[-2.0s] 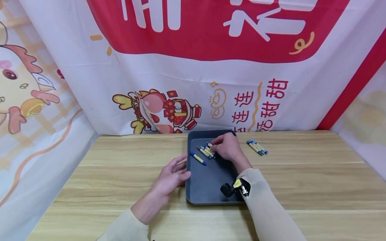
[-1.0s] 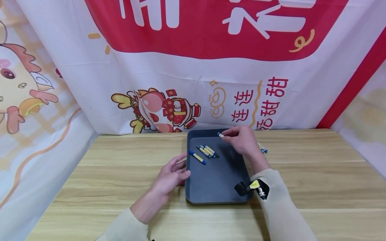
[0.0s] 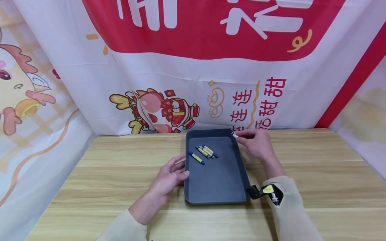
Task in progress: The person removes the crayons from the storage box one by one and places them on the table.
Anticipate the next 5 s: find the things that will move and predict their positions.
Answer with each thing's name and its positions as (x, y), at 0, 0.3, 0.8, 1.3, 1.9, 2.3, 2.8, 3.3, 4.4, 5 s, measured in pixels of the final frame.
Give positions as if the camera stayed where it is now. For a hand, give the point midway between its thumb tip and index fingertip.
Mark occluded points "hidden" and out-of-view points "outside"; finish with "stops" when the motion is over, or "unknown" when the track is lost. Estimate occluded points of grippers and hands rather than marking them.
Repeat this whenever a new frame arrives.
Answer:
white-ended crayon with yellow wrapper: (238, 138) (247, 136) (257, 137) (262, 143) (262, 145) stops
right hand: (233, 135) (242, 134) (253, 134) (256, 139) (256, 139) (256, 139) (258, 139) (255, 134) (229, 133) (209, 130)

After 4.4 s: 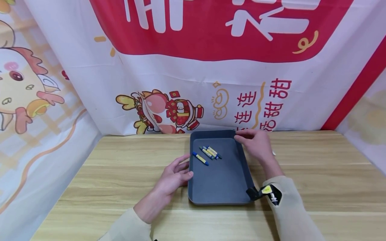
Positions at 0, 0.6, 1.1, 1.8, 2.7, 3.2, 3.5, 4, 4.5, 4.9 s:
dark blue-green crayon with yellow wrapper: (214, 153) (214, 153) (214, 153) (214, 153) (214, 153) (214, 152) (214, 152) (214, 151) (212, 146) (213, 141)
right hand: (233, 134) (213, 131) (205, 136) (202, 143) (203, 145) (206, 147) (206, 148) (206, 148) (206, 143) (208, 139)

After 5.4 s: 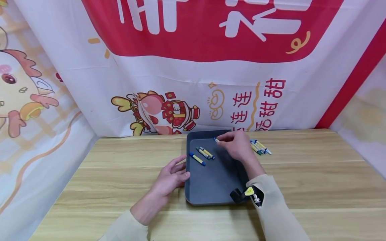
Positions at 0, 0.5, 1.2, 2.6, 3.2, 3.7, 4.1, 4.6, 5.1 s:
dark blue-green crayon with yellow wrapper: (220, 143) (227, 142) (246, 138) (265, 143) (266, 145) stops
right hand: (215, 140) (221, 138) (241, 135) (260, 138) (262, 140) (261, 140) (262, 138) (254, 134) (240, 135)

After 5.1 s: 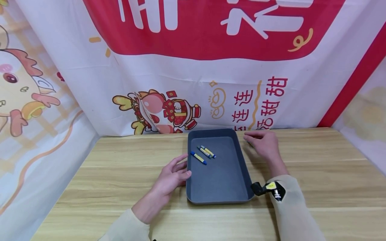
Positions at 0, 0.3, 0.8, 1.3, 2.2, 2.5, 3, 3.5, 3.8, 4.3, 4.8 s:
gray-blue crayon with yellow wrapper: (208, 151) (208, 151) (208, 151) (208, 151) (208, 151) (208, 151) (208, 151) (208, 151) (208, 151) (207, 145) (216, 139)
right hand: (241, 134) (234, 134) (217, 130) (203, 135) (201, 142) (202, 144) (201, 147) (202, 148) (202, 148) (202, 142) (211, 136)

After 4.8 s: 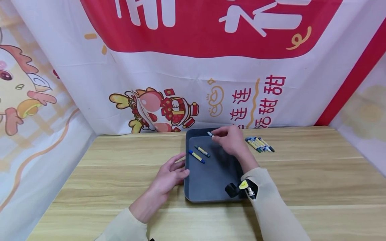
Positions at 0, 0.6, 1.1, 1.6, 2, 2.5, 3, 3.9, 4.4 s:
gray-blue crayon with yellow wrapper: (214, 137) (223, 137) (234, 134) (241, 134) (251, 136) (266, 138) (267, 141) stops
right hand: (209, 135) (218, 134) (229, 131) (237, 132) (246, 133) (259, 134) (264, 136) (264, 138) (263, 134)

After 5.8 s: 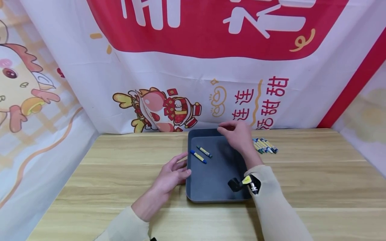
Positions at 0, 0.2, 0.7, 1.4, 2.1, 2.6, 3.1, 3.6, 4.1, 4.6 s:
dark green crayon with yellow wrapper: (204, 152) (204, 152) (204, 152) (204, 152) (204, 151) (204, 151) (205, 147) (210, 139) (222, 136) (229, 136)
right hand: (216, 126) (210, 127) (203, 132) (201, 138) (198, 146) (199, 148) (200, 144) (207, 137) (218, 134) (227, 134)

